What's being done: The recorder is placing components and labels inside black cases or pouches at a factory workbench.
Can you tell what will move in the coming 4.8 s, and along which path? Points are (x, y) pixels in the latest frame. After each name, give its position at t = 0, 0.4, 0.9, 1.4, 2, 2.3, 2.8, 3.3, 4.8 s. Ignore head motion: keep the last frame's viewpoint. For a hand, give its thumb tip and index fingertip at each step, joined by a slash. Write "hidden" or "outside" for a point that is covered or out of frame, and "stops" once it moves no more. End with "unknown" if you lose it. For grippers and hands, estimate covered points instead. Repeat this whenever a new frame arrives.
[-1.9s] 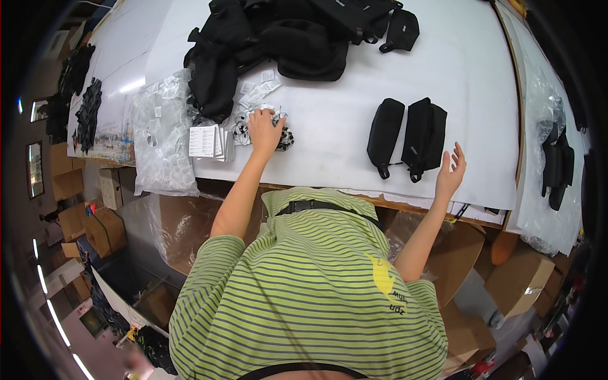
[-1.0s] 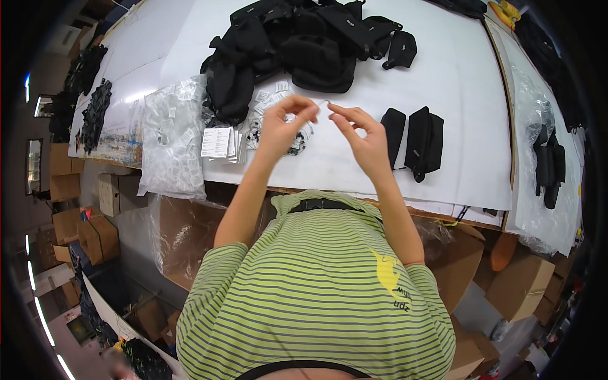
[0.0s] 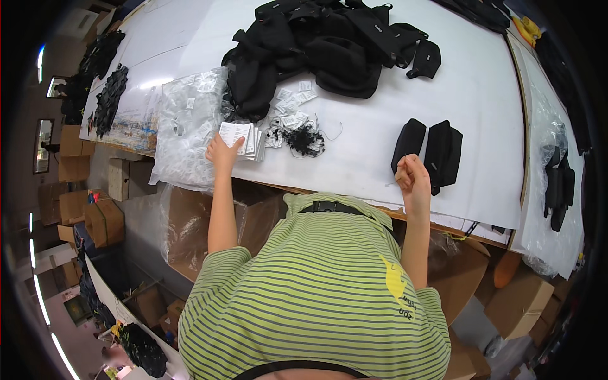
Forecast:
black zippered pouch: (372, 30) (372, 30) (372, 30) (372, 30) (372, 30) (375, 31) (419, 97) (383, 132) (378, 142)
folded black and white hang tag: (234, 136) (293, 149) (340, 160) (344, 178) (370, 140) (398, 136) (402, 131) (378, 167) (381, 175)
thin black tag string: (393, 180) (368, 152) (355, 156) (354, 161) (375, 133) (403, 150) (404, 132) (370, 146) (380, 158)
left hand: (240, 140)/(217, 132) (299, 148)/(285, 135) (347, 163)/(345, 157) (342, 154)/(348, 156) (380, 124)/(377, 126) (392, 74)/(382, 71) (399, 120)/(403, 118) (363, 140)/(360, 139) (373, 160)/(370, 158)
right hand: (409, 158)/(403, 165) (369, 154)/(366, 161) (356, 160)/(359, 163) (355, 163)/(359, 161) (380, 142)/(378, 145) (405, 145)/(403, 145) (404, 139)/(403, 139) (380, 155)/(381, 153) (385, 158)/(393, 144)

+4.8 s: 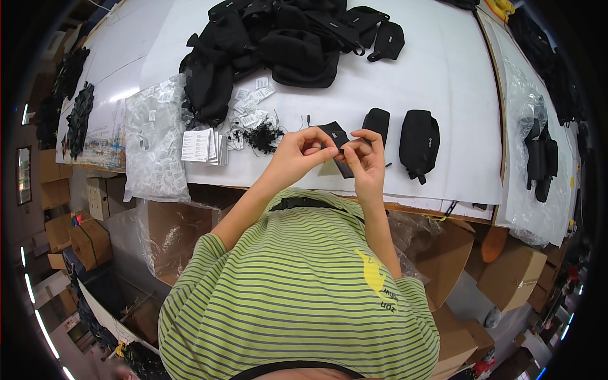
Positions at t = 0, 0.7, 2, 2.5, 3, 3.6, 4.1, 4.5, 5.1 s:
black zippered pouch: (332, 136) (323, 144) (337, 163) (327, 174) (310, 195) (294, 211) (305, 231) (302, 229) (295, 198)
folded black and white hang tag: (342, 168) (343, 196) (343, 201) (346, 202) (348, 202) (422, 170) (348, 154) (328, 161) (398, 130)
thin black tag string: (341, 150) hidden hidden hidden hidden hidden (371, 207) (361, 206) (380, 173)
left hand: (334, 153)/(331, 152) (350, 193)/(346, 187) (323, 175)/(327, 168) (311, 177)/(313, 171) (297, 199)/(299, 176) (272, 233)/(265, 216) (290, 248)/(288, 242) (291, 249)/(293, 241) (280, 212)/(277, 196)
right hand: (346, 149)/(354, 134) (335, 150)/(340, 141) (360, 172)/(362, 169) (346, 177)/(348, 174) (353, 199)/(344, 180) (427, 173)/(422, 169) (361, 145)/(349, 169) (346, 152)/(334, 174) (417, 129)/(409, 157)

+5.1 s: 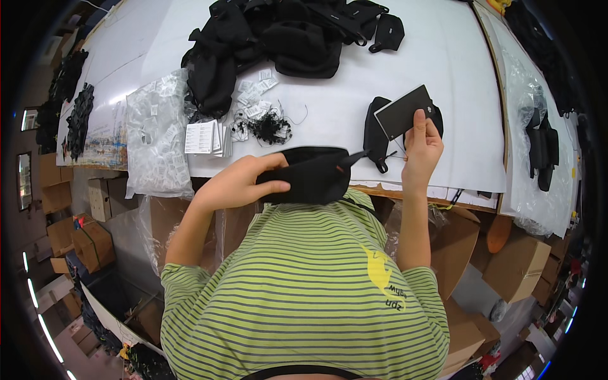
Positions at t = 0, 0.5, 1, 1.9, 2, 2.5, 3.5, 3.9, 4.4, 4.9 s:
black zippered pouch: (306, 176) (316, 162) (328, 168) (307, 112) (306, 112) (336, 144) (316, 127) (336, 144) (412, 123) (450, 128)
black zippered pouch: (375, 133) (375, 133) (375, 133) (375, 133) (375, 133) (375, 133) (375, 133) (375, 133) (375, 133) (386, 119)
folded black and white hang tag: (404, 112) (315, 154) hidden hidden hidden hidden hidden hidden hidden hidden
left hand: (288, 196)/(284, 181) (304, 167)/(306, 160) (257, 96)/(249, 92) (284, 112)/(286, 103) (294, 115)/(296, 105) (337, 144)/(340, 134) (301, 113)/(313, 116) (306, 136)/(308, 119) (349, 119)/(345, 118) (374, 136)/(358, 131)
right hand: (422, 110)/(416, 139) (320, 162)/(336, 159) (349, 193)/(354, 184) (334, 140)/(340, 132) (334, 137)/(340, 131) (370, 95)/(364, 90) (339, 154)/(323, 131) (367, 150)/(363, 135) (438, 138)/(432, 131) (435, 142)/(442, 142)

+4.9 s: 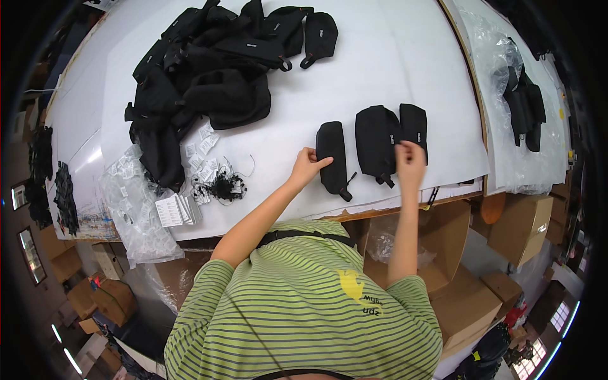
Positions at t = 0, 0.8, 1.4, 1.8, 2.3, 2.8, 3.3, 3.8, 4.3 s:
black zippered pouch: (413, 131) (415, 138) (415, 138) (413, 132) (377, 146) (382, 143) (368, 141) (386, 140) (385, 143)
black zippered pouch: (332, 157) (324, 146) (329, 146) (329, 146) (329, 146) (329, 146) (327, 149) (343, 144) (316, 152)
black zippered pouch: (376, 142) (344, 152) (347, 153) (347, 152) (346, 151) (350, 151) (341, 152) (360, 148) (351, 149)
black zippered pouch: hidden (387, 132) (362, 150) (363, 148) (363, 146) (369, 145) (357, 144) (373, 142) (371, 143)
left hand: (333, 159)/(317, 154) (348, 161)/(340, 128) (360, 161)/(369, 140) unknown
right hand: (400, 149)/(408, 145) (365, 153)/(371, 136) (367, 150)/(372, 136) (392, 147)/(404, 132) (382, 155)/(383, 142) (383, 154)/(387, 138) (367, 155)/(376, 134) (382, 152)/(391, 140) (398, 152)/(405, 142)

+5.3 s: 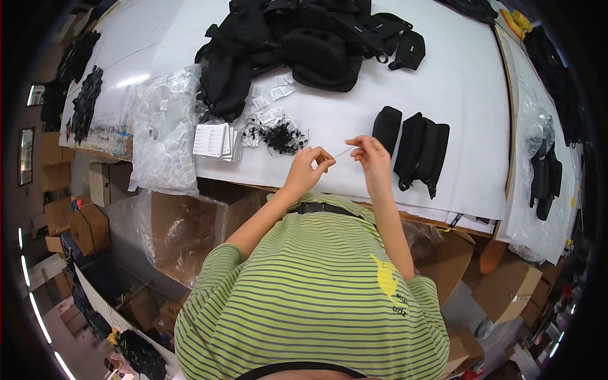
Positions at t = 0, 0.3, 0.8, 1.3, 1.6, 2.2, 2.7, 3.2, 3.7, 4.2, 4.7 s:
black zippered pouch: (315, 50) (315, 50) (315, 50) (315, 50) (315, 50) (315, 50) (315, 50) (311, 66) (325, 122) (329, 139) (330, 141)
folded black and white hang tag: (208, 140) (208, 140) (207, 134) (311, 161) (318, 164) (322, 185) (329, 183) (354, 148) (330, 154) (320, 171) (326, 183)
thin black tag string: (342, 152) (346, 158) (355, 162) (331, 178) (333, 156) (335, 168) (334, 153) (360, 162) (348, 165) (334, 168) (342, 169)
left hand: (333, 163)/(329, 163) (287, 140)/(277, 131) (221, 139)/(196, 126) (310, 163)/(310, 148) (316, 165)/(323, 151) (317, 167)/(326, 164) (329, 138)/(328, 142) (279, 76)/(276, 71) (326, 152)/(331, 150) (317, 154)/(315, 155) (338, 169)/(338, 167)
right hand: (364, 140)/(355, 142) (379, 149)/(371, 154) (357, 162)/(350, 167) (331, 157)/(335, 159) (333, 162)/(337, 164) (336, 170)/(340, 168) (338, 162)/(337, 165) (360, 156)/(359, 161) (337, 159)/(339, 158) (344, 170)/(345, 168) (335, 174)/(338, 169)

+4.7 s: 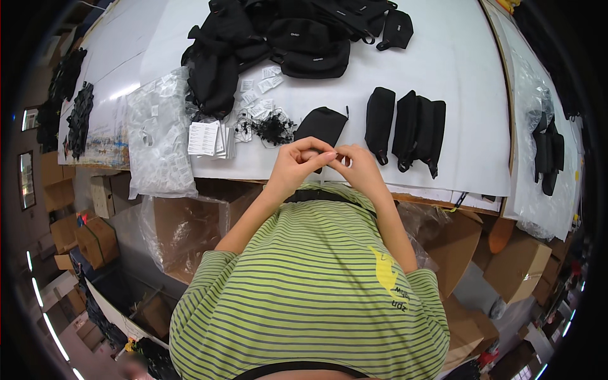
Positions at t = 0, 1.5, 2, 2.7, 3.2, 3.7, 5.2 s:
black zippered pouch: (320, 127) (328, 138) (327, 154) (328, 158) (311, 156) (324, 192) (336, 140)
folded black and white hang tag: (320, 171) (362, 176) (355, 181) (391, 168) (415, 160) (395, 126) hidden
thin black tag string: (336, 155) (351, 164) (356, 174) (368, 161) (376, 152) (382, 168) hidden
left hand: (331, 155)/(331, 153) (331, 148)/(351, 150) (310, 155)/(316, 146) (314, 160)/(313, 152) (296, 162)/(290, 152) (308, 208)/(305, 196) (321, 121)/(321, 113)
right hand: (330, 161)/(332, 156) (364, 164)/(363, 166) (366, 173)/(363, 174) (360, 157)/(354, 159) (416, 167)/(417, 163) (400, 120)/(392, 135) (352, 153)/(357, 144)

